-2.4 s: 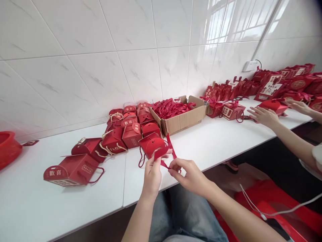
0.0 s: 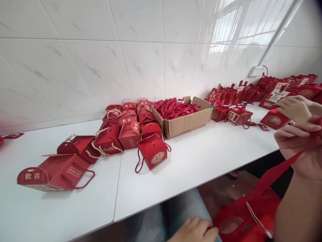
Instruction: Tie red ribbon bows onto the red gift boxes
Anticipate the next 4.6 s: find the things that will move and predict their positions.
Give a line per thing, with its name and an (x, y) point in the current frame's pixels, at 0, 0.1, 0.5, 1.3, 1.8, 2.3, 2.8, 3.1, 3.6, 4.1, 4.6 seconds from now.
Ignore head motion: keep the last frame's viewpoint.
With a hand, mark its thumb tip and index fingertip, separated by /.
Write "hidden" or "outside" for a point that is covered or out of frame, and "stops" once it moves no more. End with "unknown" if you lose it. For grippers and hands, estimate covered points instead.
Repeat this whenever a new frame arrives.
small red gift box with cord handles: (153, 152) (153, 152) (153, 153) (155, 159) (155, 160) (150, 158) (151, 159) stops
red satin ribbon: hidden (246, 170) (194, 172) (183, 176) (183, 176) (168, 165) (170, 166) (168, 167) (171, 165) stops

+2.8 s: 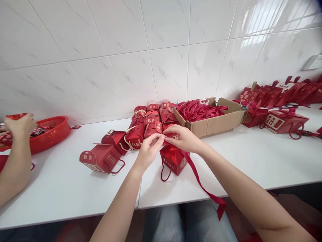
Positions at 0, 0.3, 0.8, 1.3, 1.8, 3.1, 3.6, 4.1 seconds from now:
red satin ribbon: (193, 167) (192, 167) (194, 166) (194, 167) (194, 168) (179, 144) (182, 146) (170, 116)
left hand: (164, 136)/(166, 138) (162, 141)/(161, 138) (163, 142)/(161, 142) (164, 144)/(163, 143) (168, 140)/(163, 146) (139, 103)/(141, 109) (137, 97)/(138, 104) (167, 90)/(167, 98)
right hand: (166, 139)/(162, 137) (174, 120)/(174, 125) (171, 141)/(177, 146) (169, 140)/(175, 145) (168, 141)/(172, 145) (206, 125)/(201, 128) (191, 124)/(189, 132) (159, 123)/(158, 113)

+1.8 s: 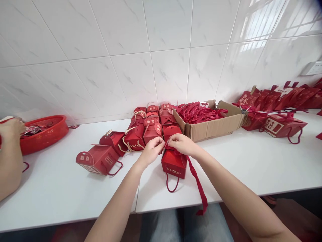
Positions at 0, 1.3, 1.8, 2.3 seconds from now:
red satin ribbon: (194, 172) (179, 148) (182, 149) (171, 118)
left hand: (168, 142)/(163, 148) (139, 104)/(141, 111) (138, 99)/(139, 105) (168, 92)/(168, 100)
right hand: (167, 144)/(171, 148) (207, 129)/(201, 132) (192, 127)/(189, 135) (159, 125)/(158, 115)

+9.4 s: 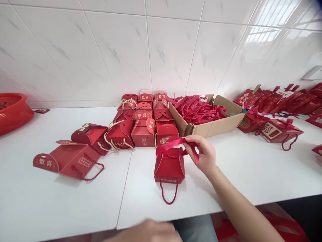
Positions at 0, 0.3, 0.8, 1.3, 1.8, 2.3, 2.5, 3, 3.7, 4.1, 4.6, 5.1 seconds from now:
red satin ribbon: (176, 142) (174, 133) (172, 137) (171, 158) (171, 157) (172, 159) (173, 159) (180, 160) (177, 152) (177, 157) (177, 159) (170, 157)
right hand: (187, 144)/(186, 141) (181, 135)/(178, 134) (200, 132)/(196, 138) (220, 160)/(223, 170) (218, 157)/(222, 164) (186, 149)/(187, 162) (184, 156)/(193, 167) (190, 164)/(188, 166) (182, 155)/(177, 146) (176, 156)/(175, 156) (177, 159)/(175, 160) (174, 159)/(170, 163)

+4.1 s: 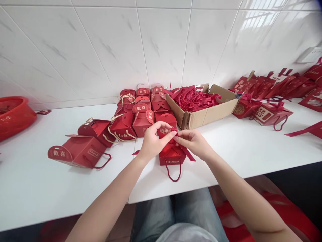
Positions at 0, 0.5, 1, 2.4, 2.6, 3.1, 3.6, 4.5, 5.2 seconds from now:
small red gift box with cord handles: (172, 153) (172, 153) (172, 153) (172, 153) (172, 153) (172, 153) (172, 153) (165, 157) (169, 156)
red satin ribbon: (175, 139) (175, 142) (168, 140) (170, 138) (169, 138) (168, 140) (170, 140) (172, 143) (172, 144)
left hand: (172, 131)/(169, 131) (164, 138)/(158, 147) (172, 132)/(165, 143) (172, 143)/(168, 138) (172, 142)/(167, 139) (170, 142)/(167, 139) (165, 140)/(169, 140) (168, 145)/(169, 146) (165, 142)/(168, 143)
right hand: (173, 138)/(173, 140) (175, 141)/(173, 143) (172, 143)/(169, 147) (172, 141)/(177, 140) (172, 141)/(170, 140) (173, 142)/(169, 141) (170, 141)/(170, 146) (178, 140)/(174, 133) (173, 138)/(170, 134)

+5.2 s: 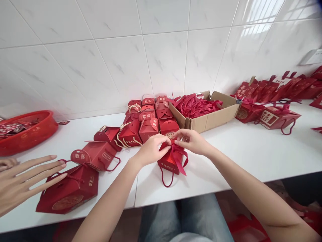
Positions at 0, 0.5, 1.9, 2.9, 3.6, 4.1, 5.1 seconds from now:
left hand: (169, 147)/(171, 148) (163, 147)/(165, 149) (169, 145)/(164, 147) (171, 144)/(164, 147) (172, 149)/(160, 150) (174, 155)/(161, 156) (171, 151)/(157, 155)
right hand: (176, 143)/(173, 140) (184, 142)/(173, 144) (179, 146)/(182, 145) (181, 149)/(173, 151) (181, 153)/(181, 147) (179, 152)/(186, 145) (181, 152)/(183, 149)

